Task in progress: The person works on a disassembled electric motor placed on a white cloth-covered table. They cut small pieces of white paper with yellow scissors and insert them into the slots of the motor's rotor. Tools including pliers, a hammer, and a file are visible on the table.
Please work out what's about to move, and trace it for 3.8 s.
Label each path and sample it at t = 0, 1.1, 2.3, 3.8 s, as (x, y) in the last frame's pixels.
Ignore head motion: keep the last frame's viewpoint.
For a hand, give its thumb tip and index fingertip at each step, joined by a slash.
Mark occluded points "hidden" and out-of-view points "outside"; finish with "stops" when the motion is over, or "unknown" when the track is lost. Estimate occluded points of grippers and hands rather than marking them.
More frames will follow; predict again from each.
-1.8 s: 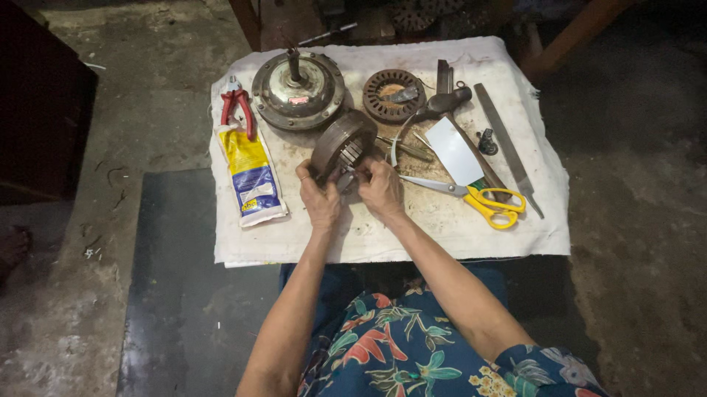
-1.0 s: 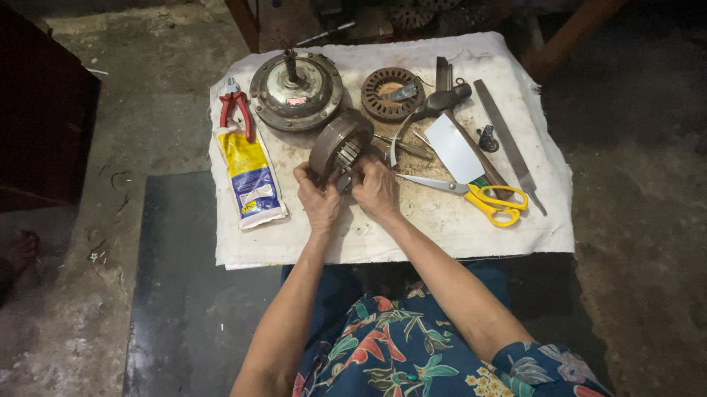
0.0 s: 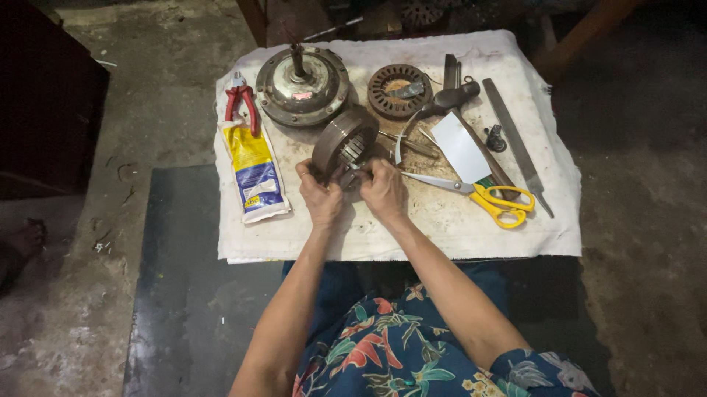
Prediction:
right hand: (363, 173)/(367, 174) (354, 170)/(358, 166) (352, 182)/(354, 170) (360, 162)/(361, 160)

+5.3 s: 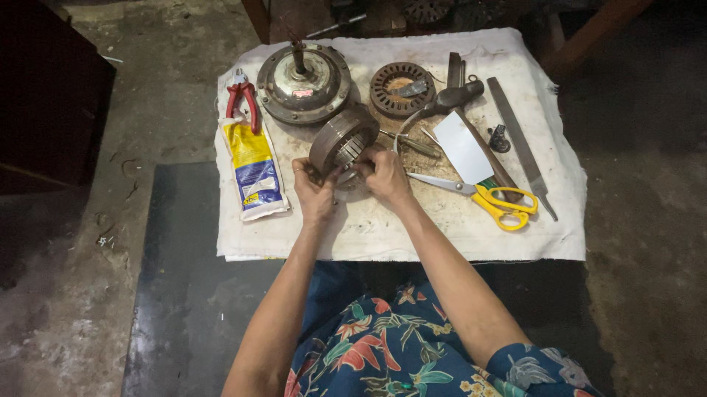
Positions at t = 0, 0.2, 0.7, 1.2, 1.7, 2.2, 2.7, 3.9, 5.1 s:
right hand: (359, 166)/(356, 164) (359, 167)/(358, 163) (363, 168)/(360, 166) (363, 168)/(358, 166) (363, 168)/(362, 163) (366, 167)/(362, 167) (362, 161)/(362, 161) (370, 177)/(375, 167) (371, 175)/(376, 170)

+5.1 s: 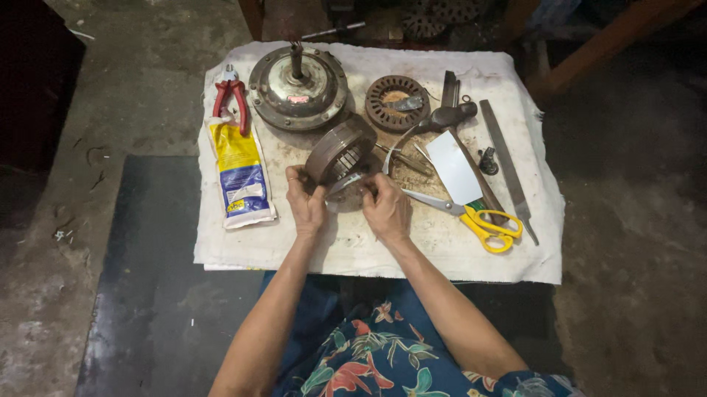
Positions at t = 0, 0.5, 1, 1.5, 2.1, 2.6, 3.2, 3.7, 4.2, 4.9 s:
brown ring-shaped motor core: (340, 151) (341, 152) (339, 151) (338, 149) (341, 146) (341, 154) (347, 156) (351, 159) stops
left hand: (320, 186)/(307, 172) (323, 185)/(308, 174) (322, 181)/(307, 170) (320, 181)/(307, 168) (321, 183)/(308, 165) (318, 183)/(307, 157) (323, 183)/(310, 158) (320, 187)/(311, 163) stops
right hand: (365, 192)/(370, 187) (364, 188)/(370, 185) (362, 187)/(371, 186) (360, 185)/(366, 185) (362, 166)/(382, 138) (364, 150)/(371, 121) (366, 155)/(382, 119) (380, 185)/(384, 175) (371, 194)/(364, 182) (370, 197)/(364, 192)

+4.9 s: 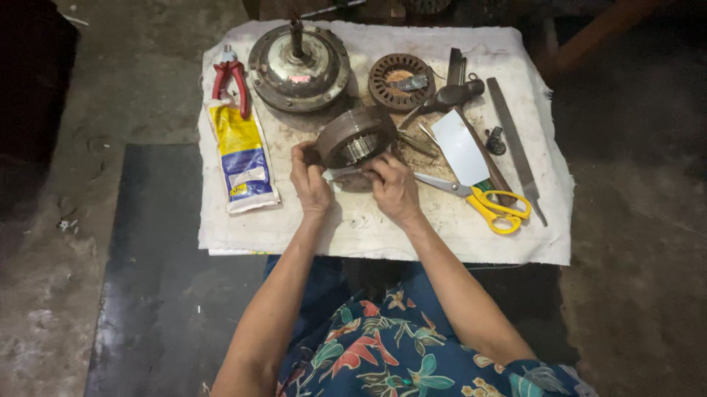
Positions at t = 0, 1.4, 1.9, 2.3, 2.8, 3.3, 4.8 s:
small white paper strip: (347, 172) (367, 164) (372, 195) (371, 192) (374, 195) (369, 187) (371, 189)
left hand: (313, 167)/(314, 145) (361, 195)/(354, 182) (368, 193)/(366, 195) (368, 193)/(369, 189) (370, 194)/(370, 190) (366, 182)/(370, 185) (371, 187)/(369, 188)
right hand: (373, 175)/(367, 169) (373, 173)/(377, 171) (372, 186)/(370, 173) (372, 190)/(372, 180) (374, 192)/(376, 189) (372, 189)/(372, 183) (378, 186)/(376, 186)

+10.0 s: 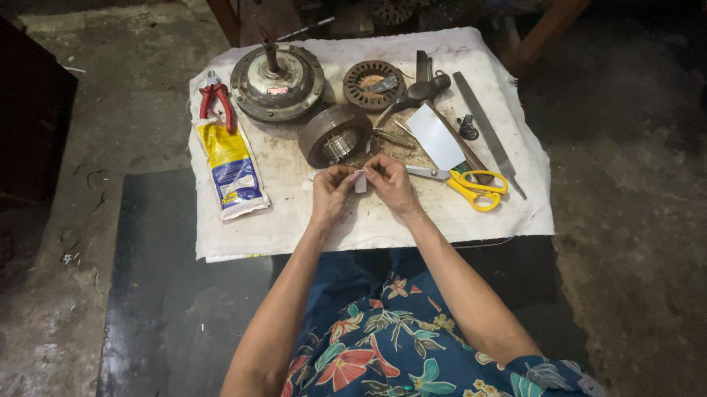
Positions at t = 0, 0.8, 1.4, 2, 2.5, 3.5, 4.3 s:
left hand: (356, 175)/(358, 175) (353, 172)/(356, 176) (359, 171)/(361, 172) (352, 170)/(351, 174) (360, 169)/(359, 166) (360, 199)/(361, 186) (364, 198)/(365, 177)
right hand: (364, 168)/(363, 170) (362, 183)/(362, 180) (358, 179)/(363, 181) (359, 178)/(362, 180) (368, 175)/(373, 170) (381, 173)/(383, 169) (378, 176)/(380, 173)

